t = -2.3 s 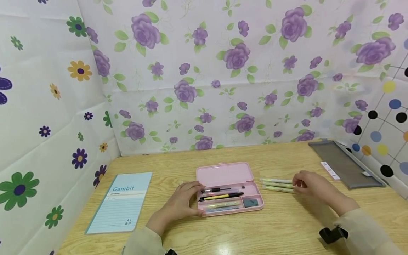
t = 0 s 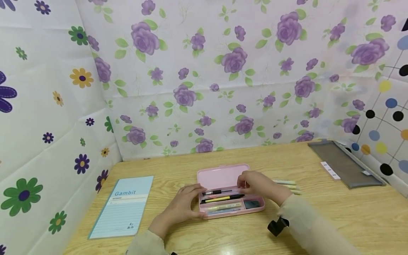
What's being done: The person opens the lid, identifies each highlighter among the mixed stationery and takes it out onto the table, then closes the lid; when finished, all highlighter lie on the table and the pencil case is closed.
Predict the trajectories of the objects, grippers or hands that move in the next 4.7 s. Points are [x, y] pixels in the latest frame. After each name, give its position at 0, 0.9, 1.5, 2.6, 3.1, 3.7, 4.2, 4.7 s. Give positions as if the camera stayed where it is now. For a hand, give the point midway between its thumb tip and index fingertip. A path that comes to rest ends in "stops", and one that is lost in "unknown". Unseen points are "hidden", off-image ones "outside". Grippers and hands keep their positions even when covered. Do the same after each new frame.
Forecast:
pink and purple highlighter: hidden [221, 194] [221, 194] [224, 192] [229, 187] [239, 180] [254, 180] [267, 183]
right hand: [237, 188] [232, 192] [232, 192] [236, 190] [240, 186] [252, 181] [265, 181] [277, 184]

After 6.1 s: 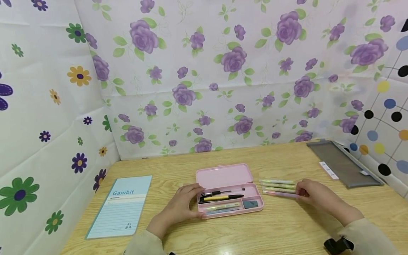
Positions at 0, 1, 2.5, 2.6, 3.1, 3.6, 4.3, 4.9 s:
right hand: [291, 196] [292, 197] [263, 182] [259, 184] [243, 194] [235, 202] [230, 209] [229, 210]

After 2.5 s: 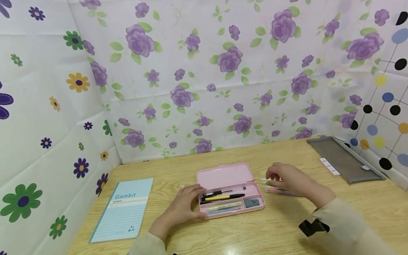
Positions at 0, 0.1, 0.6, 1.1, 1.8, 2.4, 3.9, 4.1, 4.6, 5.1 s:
blue highlighter: [224, 210] [224, 210] [224, 210] [224, 210] [224, 210] [220, 211] [223, 209] [225, 206] [231, 199] [243, 193]
right hand: [263, 181] [259, 182] [243, 193] [235, 201] [231, 208] [230, 209] [231, 207] [233, 204] [241, 197] [254, 191]

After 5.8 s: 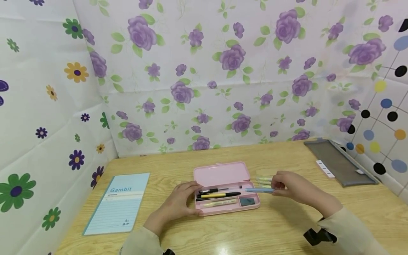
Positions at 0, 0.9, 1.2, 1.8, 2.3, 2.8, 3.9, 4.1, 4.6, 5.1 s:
blue highlighter: [260, 190] [276, 194] [276, 194] stops
right hand: [268, 191] [282, 196] [281, 197] [281, 198] [281, 198] [279, 193] [251, 185] [245, 186] [233, 192] [226, 197]

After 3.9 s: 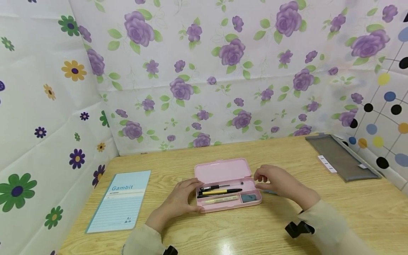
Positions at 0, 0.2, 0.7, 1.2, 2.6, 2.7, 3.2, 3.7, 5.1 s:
pale yellow highlighter: [221, 200] [221, 200] [221, 200] [221, 200] [220, 203] [219, 203] [220, 202] [223, 196] [255, 185]
right hand: [253, 182] [246, 183] [234, 189] [227, 194] [225, 199] [225, 199] [226, 197] [230, 192] [264, 185]

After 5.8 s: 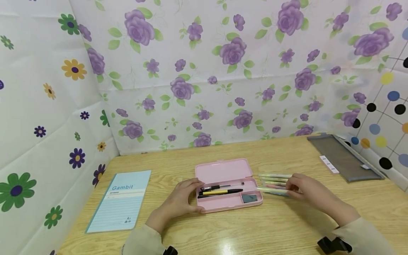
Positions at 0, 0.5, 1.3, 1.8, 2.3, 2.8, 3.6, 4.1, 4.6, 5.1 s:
pale yellow highlighter: [275, 191] [280, 193] [282, 198] [282, 199] [283, 201] [284, 203] [284, 203] [284, 203] [284, 203] hidden
right hand: [281, 191] [287, 194] [288, 199] [288, 200] [288, 201] [289, 201] [269, 182] [251, 174] [245, 171] [247, 170]

